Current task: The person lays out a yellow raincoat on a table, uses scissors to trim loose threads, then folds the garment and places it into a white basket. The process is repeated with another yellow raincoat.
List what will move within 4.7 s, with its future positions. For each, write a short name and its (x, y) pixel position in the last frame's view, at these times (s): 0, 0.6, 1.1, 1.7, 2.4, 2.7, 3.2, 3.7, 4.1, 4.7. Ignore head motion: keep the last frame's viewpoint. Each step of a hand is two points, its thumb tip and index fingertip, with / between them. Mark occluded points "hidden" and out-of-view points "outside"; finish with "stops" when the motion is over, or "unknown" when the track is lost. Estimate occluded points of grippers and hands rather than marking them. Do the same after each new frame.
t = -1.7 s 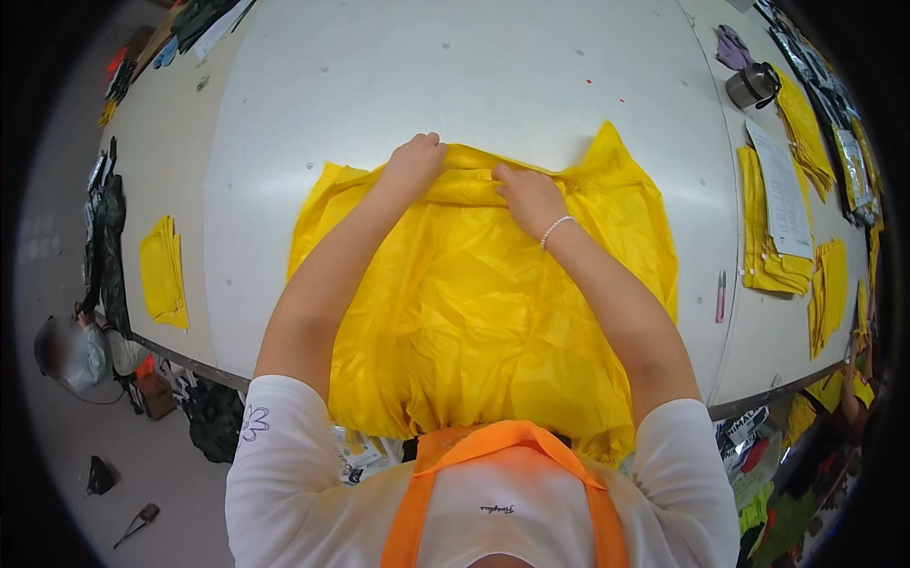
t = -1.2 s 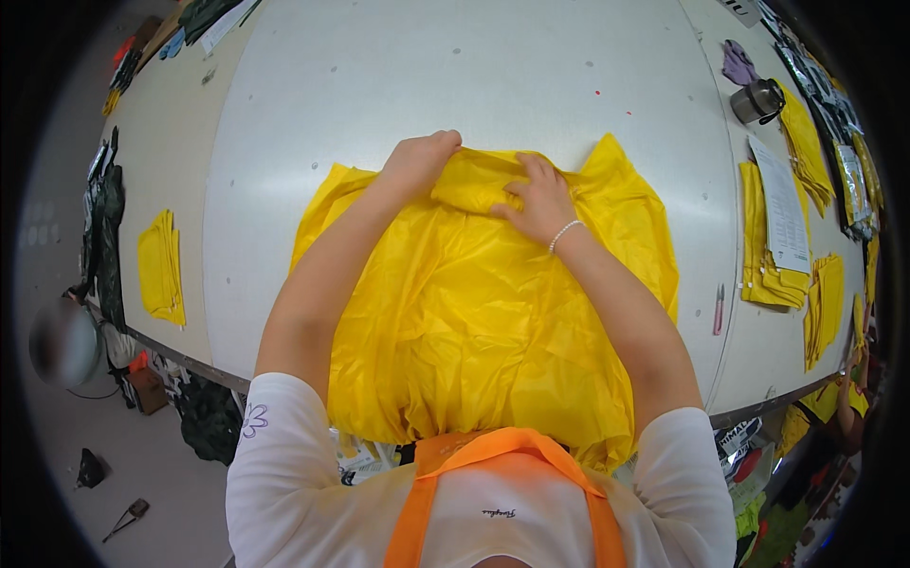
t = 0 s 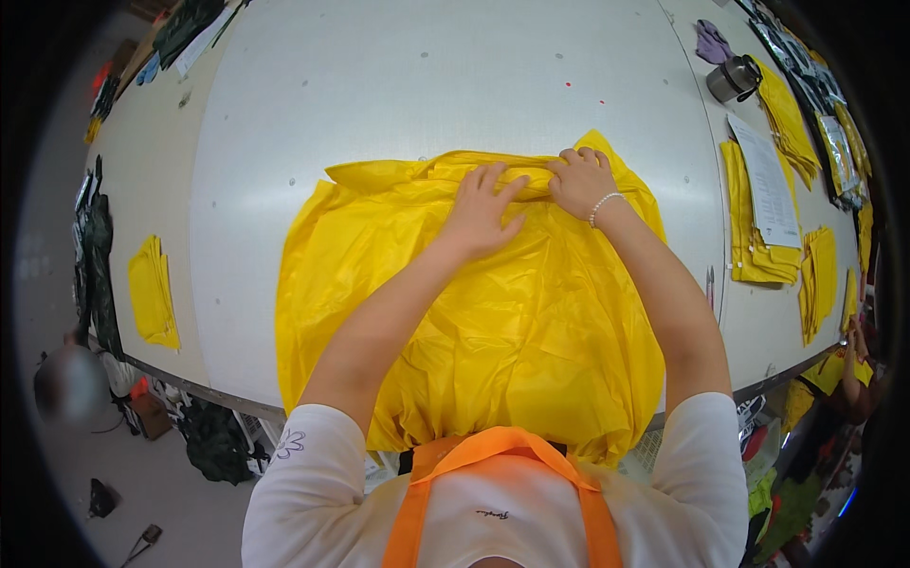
yellow raincoat: (483, 310) (499, 309) (510, 308) (513, 307) (505, 305) (498, 308) (490, 317) (494, 363) (502, 385) (498, 395)
small pink thread scissors: (710, 288) (710, 288) (710, 288) (710, 288) (710, 288) (710, 288) (721, 280) (479, 343) (480, 393) (500, 454)
left hand: (519, 215)/(520, 178) (560, 212)/(557, 186) (587, 189)/(575, 186) (586, 183)/(578, 190) (483, 174)/(473, 178) (370, 186)/(333, 169) (366, 211)/(363, 198) (440, 296)/(431, 288) (472, 348)/(460, 351) (479, 374)/(472, 384)
right hand: (549, 179)/(554, 169) (572, 179)/(576, 169) (592, 185)/(594, 170) (594, 185)/(595, 177) (616, 186)/(617, 181) (671, 222)/(683, 207) (712, 279)/(712, 278) (467, 301)/(497, 275) (482, 344)/(502, 338) (512, 403)/(536, 388)

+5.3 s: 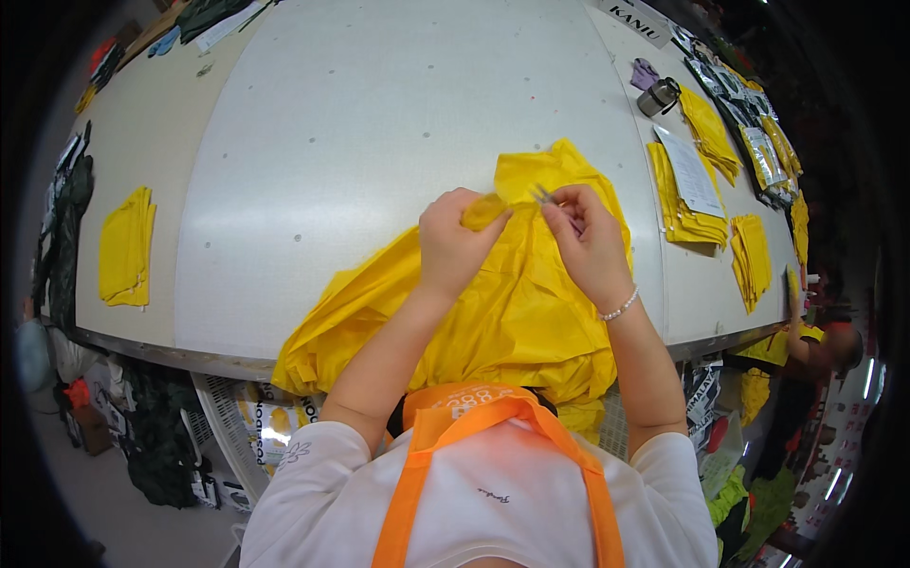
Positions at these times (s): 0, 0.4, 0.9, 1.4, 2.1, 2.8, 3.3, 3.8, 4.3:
yellow raincoat: (498, 301) (482, 298) (487, 302) (482, 296) (483, 298) (482, 292) (480, 291) (477, 290) (486, 272)
small pink thread scissors: (556, 207) (532, 204) (527, 198) (529, 218) (534, 203) (543, 190) (520, 199) (543, 206) hidden
left hand: (504, 214)/(494, 204) (481, 202)/(482, 215) (494, 204)/(486, 227) (470, 186)/(479, 194) (479, 191)/(483, 207) (460, 180)/(469, 172) (464, 197)/(465, 160) (464, 191)/(465, 156) (385, 141)/(380, 120)
right hand: (544, 210)/(552, 211) (502, 203)/(511, 200) (517, 202)/(525, 191) (512, 220)/(523, 214) (515, 202)/(527, 195) (521, 191)/(525, 188) (501, 209)/(512, 196) (510, 205)/(518, 198) (587, 206)/(584, 208)

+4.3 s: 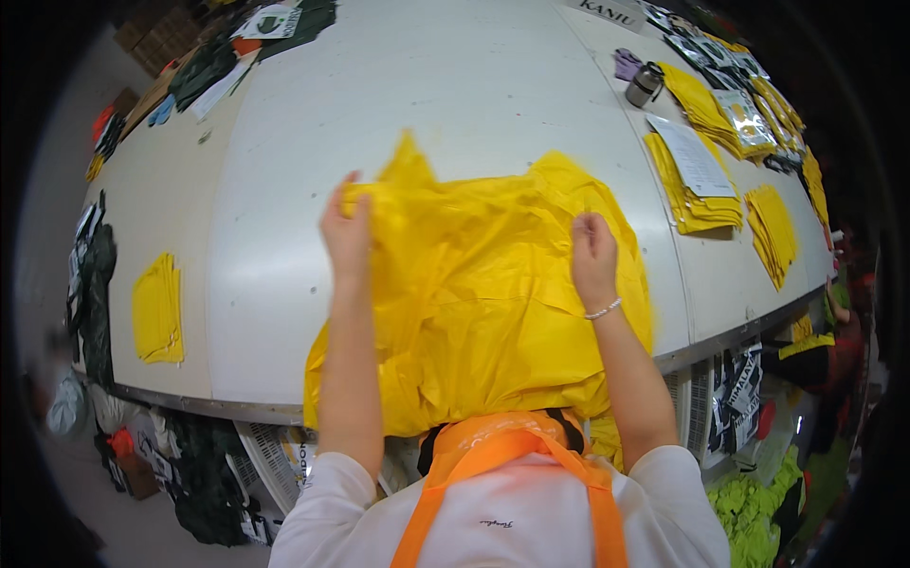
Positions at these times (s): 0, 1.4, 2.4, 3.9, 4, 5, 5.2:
yellow raincoat: (483, 305) (562, 225) (568, 223) (473, 369) (468, 382) (674, 539) (678, 534)
small pink thread scissors: hidden (613, 128) (607, 136) hidden hidden (697, 262) (697, 262)
left hand: (366, 195)/(359, 175) (573, 155)/(571, 146) (575, 152)/(578, 150) (656, 338)/(655, 335) (660, 363)/(660, 359) (653, 534)/(671, 518) outside
right hand: (575, 221)/(574, 223) (587, 146)/(585, 151) (596, 147)/(600, 155) (610, 271)/(608, 257) (608, 273)/(607, 259) (792, 548)/(808, 527) unknown

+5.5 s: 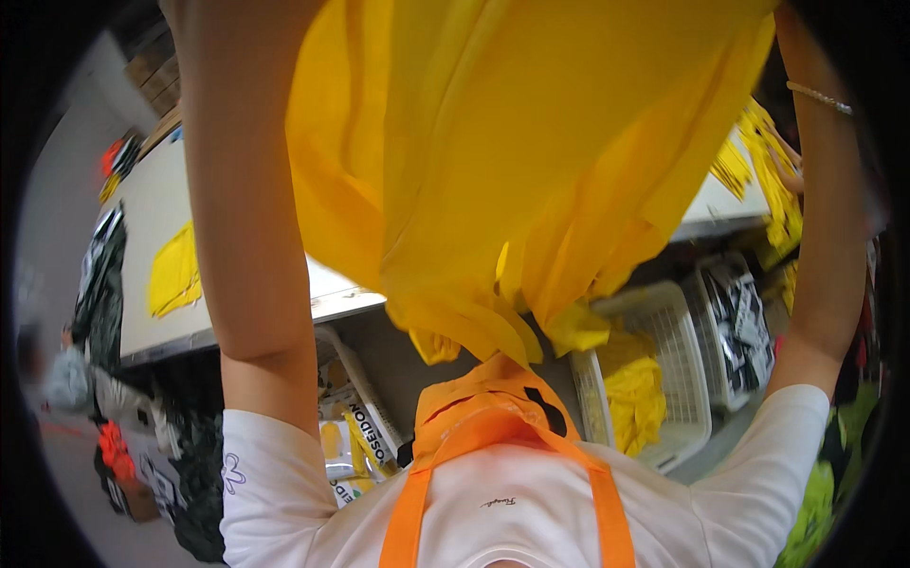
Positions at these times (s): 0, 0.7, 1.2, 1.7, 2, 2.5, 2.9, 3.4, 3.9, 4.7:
yellow raincoat: (519, 156) (406, 113) (406, 190) (399, 188) (387, 188) (392, 189) (394, 188) (403, 190) (411, 197) (423, 210)
right hand: (742, 3)/outside outside (483, 243)/(488, 213) (376, 228)/(384, 212) (412, 188)/(409, 191) (418, 222)/(420, 223) (409, 225)/(415, 232) (443, 233)/(453, 226) (491, 223)/(492, 222) (471, 265)/(476, 259)

